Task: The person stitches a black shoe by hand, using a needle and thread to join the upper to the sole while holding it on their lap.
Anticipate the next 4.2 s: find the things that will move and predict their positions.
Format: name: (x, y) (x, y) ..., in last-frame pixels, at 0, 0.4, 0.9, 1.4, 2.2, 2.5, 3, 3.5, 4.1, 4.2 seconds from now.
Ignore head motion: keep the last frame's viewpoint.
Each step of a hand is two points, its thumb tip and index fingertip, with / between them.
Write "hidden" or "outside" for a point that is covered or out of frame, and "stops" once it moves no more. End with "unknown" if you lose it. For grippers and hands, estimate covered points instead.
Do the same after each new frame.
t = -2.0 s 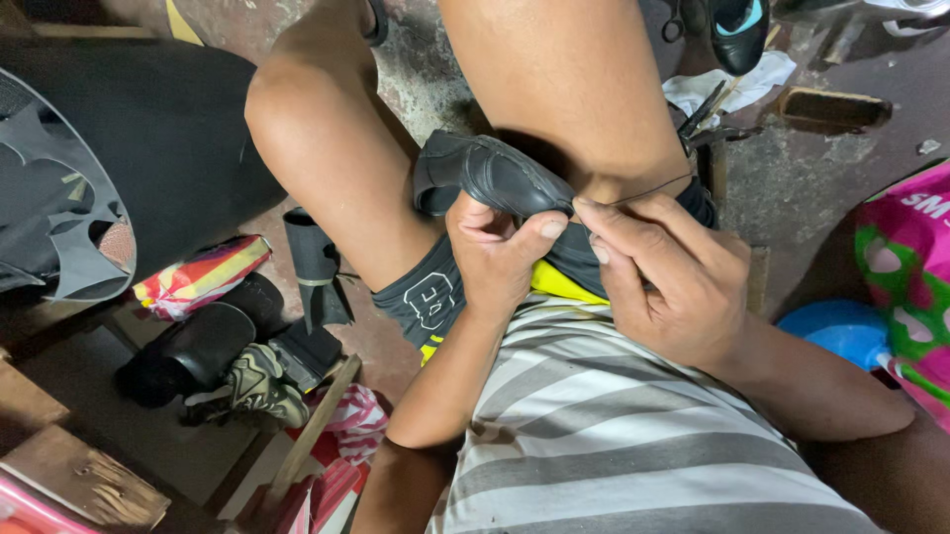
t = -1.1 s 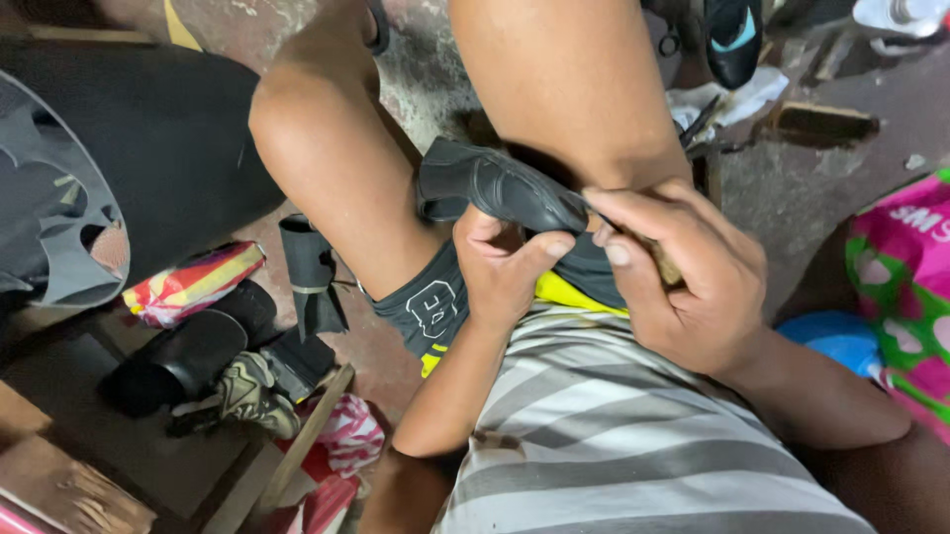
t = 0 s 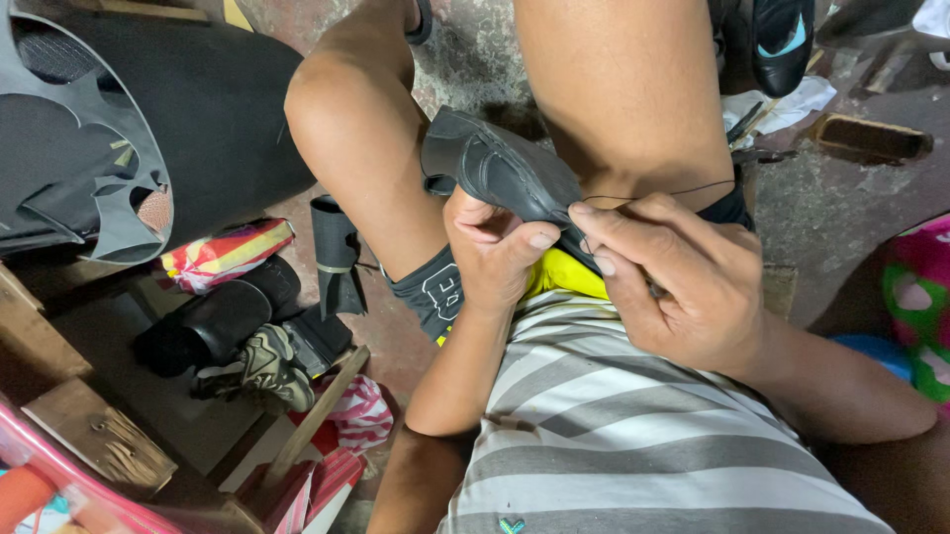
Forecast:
curved hook awl: (631, 258) (662, 261) (647, 256) (643, 256) (660, 258) (650, 260) hidden hidden hidden hidden
black thread: (671, 193) (694, 185) (688, 182) (677, 187) (677, 187) (666, 188) (670, 188) (671, 185) (678, 183) (680, 183)
left hand: (552, 233)/(534, 191) (602, 234)/(578, 213) (552, 223)/(546, 188) (571, 221)/(551, 189) (575, 230)/(558, 193) (567, 228)/(551, 191) (584, 223)/(566, 197) (582, 211)/(566, 198) (586, 205)/(567, 187) (585, 205)/(569, 185)
right hand: (605, 236)/(587, 207) (631, 231)/(617, 192) (614, 233)/(600, 197) (617, 231)/(604, 200) (624, 230)/(614, 198) (622, 235)/(606, 205) (634, 237)/(618, 204) (625, 228)/(616, 195) (625, 222)/(619, 188) (624, 224)/(618, 187)

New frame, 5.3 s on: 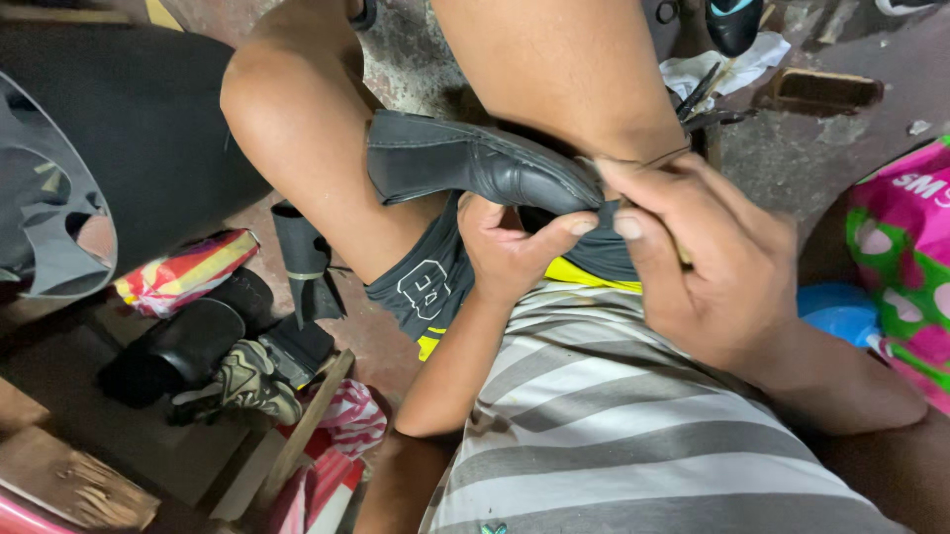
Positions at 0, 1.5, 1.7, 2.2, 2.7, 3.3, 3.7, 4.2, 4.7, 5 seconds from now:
black leather shoe: (479, 163) (465, 186) (454, 196) (461, 184) (494, 152) (450, 79) (481, 55) (519, 34) (524, 71) (546, 128)
curved hook awl: (661, 230) (663, 160) (660, 158) (752, 115) (645, 219) hidden hidden hidden hidden hidden
black thread: (661, 157) (614, 182) (605, 178) (655, 184) (744, 151) (744, 151) hidden hidden hidden hidden
left hand: (596, 215)/(570, 191) (593, 249)/(567, 227) (598, 261)/(564, 235) (582, 251)/(554, 219) (533, 203)/(541, 190) (441, 115)/(441, 88) (502, 86)/(493, 62) (533, 56)/(526, 36) (514, 96)/(515, 64) (507, 110)/(538, 85)
right hand: (618, 210)/(603, 167) (676, 175)/(665, 122) (682, 179)/(684, 134) (761, 148)/(800, 40) (594, 204)/(588, 172) outside outside outside outside outside

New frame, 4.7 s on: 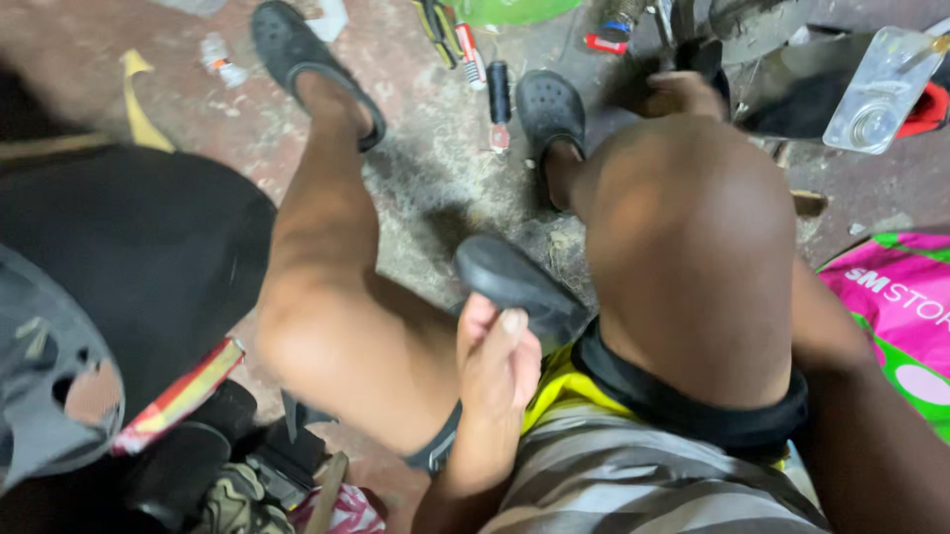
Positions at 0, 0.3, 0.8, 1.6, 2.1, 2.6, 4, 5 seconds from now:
black leather shoe: (522, 289) (549, 338) (526, 361) (522, 423) (524, 405) (529, 408) (496, 387) (553, 370)
straight awl with yellowish handle: (723, 114) (860, 259) outside outside outside outside hidden (595, 448)
left hand: (517, 317)/(513, 280) (509, 325)/(536, 296) (537, 372)/(524, 374) (485, 416)/(508, 378) (497, 404)/(511, 364) (500, 406)/(517, 368) (532, 416)/(503, 397) (357, 462)/(357, 470)
right hand: (713, 59)/(721, 55) (898, 181)/(880, 190) (556, 458)/(565, 423) (593, 498)/(569, 483) (599, 492)/(551, 481) (604, 487)/(550, 472) (598, 426)/(550, 403) (640, 390)/(628, 382)

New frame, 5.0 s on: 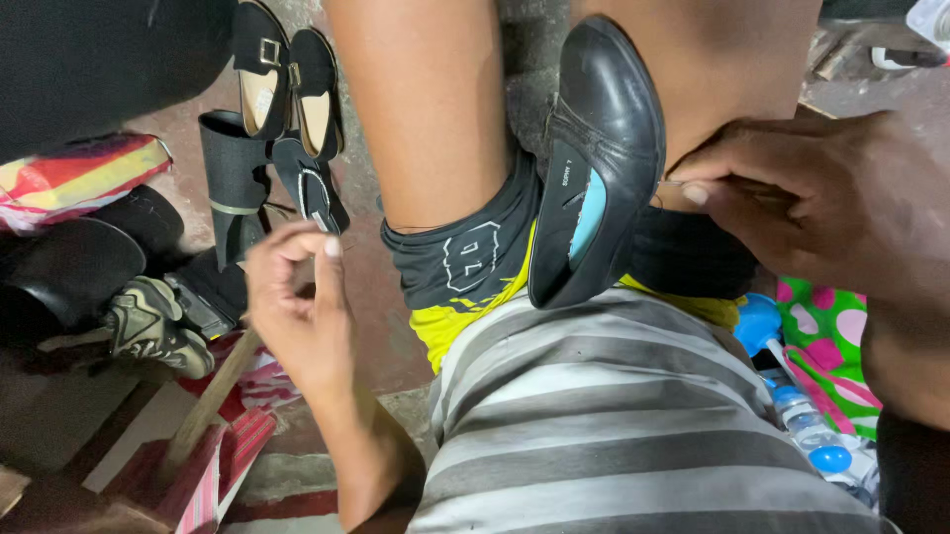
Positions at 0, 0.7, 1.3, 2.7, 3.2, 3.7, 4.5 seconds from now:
black leather shoe: (597, 160) (617, 159) (585, 180) (572, 171) (572, 138) (554, 127) (507, 165)
straight awl with yellowish handle: (677, 184) (757, 180) (661, 196) (768, 129) (719, 176) (667, 225) (699, 224)
black thread: (658, 196) (433, 204) hidden (673, 146) (667, 193) (657, 214) (641, 249)
left hand: (331, 232)/(329, 242) (533, 240)/(526, 240) (570, 193)/(587, 195) (556, 197)/(550, 177) (654, 198)/(654, 182) (628, 202)/(630, 186) (566, 239)/(553, 145)
right hand: (699, 183)/(684, 178) (715, 186)/(702, 173) (676, 212)/(659, 194) (728, 149)/(787, 147) (679, 218)/(744, 207) (643, 251)/(701, 213) (654, 259)/(654, 265)

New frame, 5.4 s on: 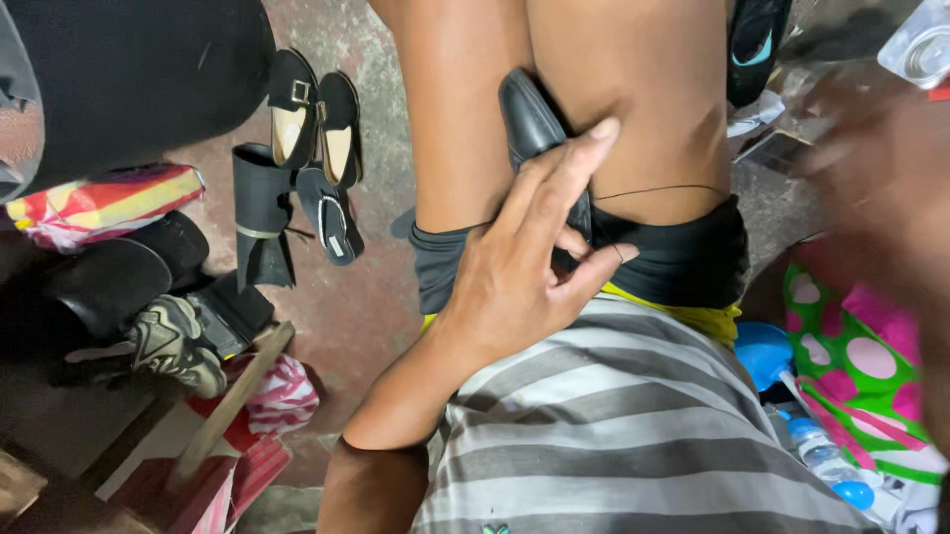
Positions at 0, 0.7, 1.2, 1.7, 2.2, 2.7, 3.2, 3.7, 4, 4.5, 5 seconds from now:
black leather shoe: (540, 145) (562, 175) (557, 177) (570, 180) (563, 175) (571, 174) (581, 173) (569, 189) (576, 178) (572, 162) (541, 184)
straight awl with yellowish handle: hidden (667, 217) (636, 194) (718, 241) (687, 217) (658, 193) hidden hidden hidden hidden (604, 190)
black thread: (661, 188) (625, 186) (458, 203) (647, 213) (667, 182) (615, 172) (647, 172) hidden hidden hidden (671, 133)
left hand: (633, 253)/(603, 133) (565, 205)/(554, 205) (391, 200)/(375, 222) (568, 202)/(540, 221) (554, 195)/(525, 229) (529, 195)/(505, 237) (569, 195)/(569, 166) (562, 204)/(558, 204) (573, 204)/(557, 215) (606, 209)/(586, 192) (534, 219)/(534, 182)
right hand: (677, 198)/(680, 163) (591, 256)/(624, 157) (563, 232)/(597, 141) (657, 265)/(691, 137) (809, 161)/(812, 154) (663, 197)/(678, 187) (676, 187)/(688, 136) (686, 171)/(682, 200) (609, 181)/(623, 189) (696, 125)/(664, 152) (647, 207)/(612, 174)

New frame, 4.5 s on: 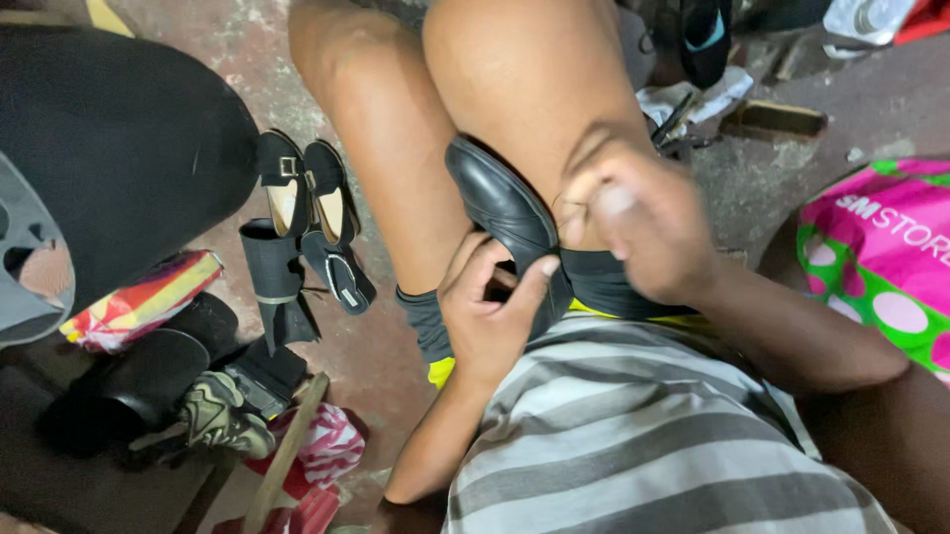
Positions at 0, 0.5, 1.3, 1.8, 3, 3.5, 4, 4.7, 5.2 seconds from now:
black leather shoe: (512, 225) (490, 248) (476, 237) (473, 226) (495, 248) (503, 239) (507, 255) (507, 262) (514, 259)
straight awl with yellowish handle: hidden (541, 252) (510, 243) (505, 228) (586, 230) (601, 222) (545, 247) (540, 247) (551, 243)
left hand: (553, 262)/(530, 251) (490, 280)/(483, 246) (501, 271)/(490, 241) (500, 260)/(486, 241) (360, 314)/(372, 313) (463, 289)/(456, 286) (481, 255)/(495, 251) (499, 263)/(509, 259) (512, 268)/(513, 271)
right hand: (599, 194)/(582, 216) (584, 261)/(544, 237) (568, 265)/(507, 232) (567, 254)/(513, 223) (584, 233)/(572, 218) (591, 233)/(580, 217) (562, 252)/(559, 238) (581, 268)/(542, 250) (558, 261)/(593, 235)

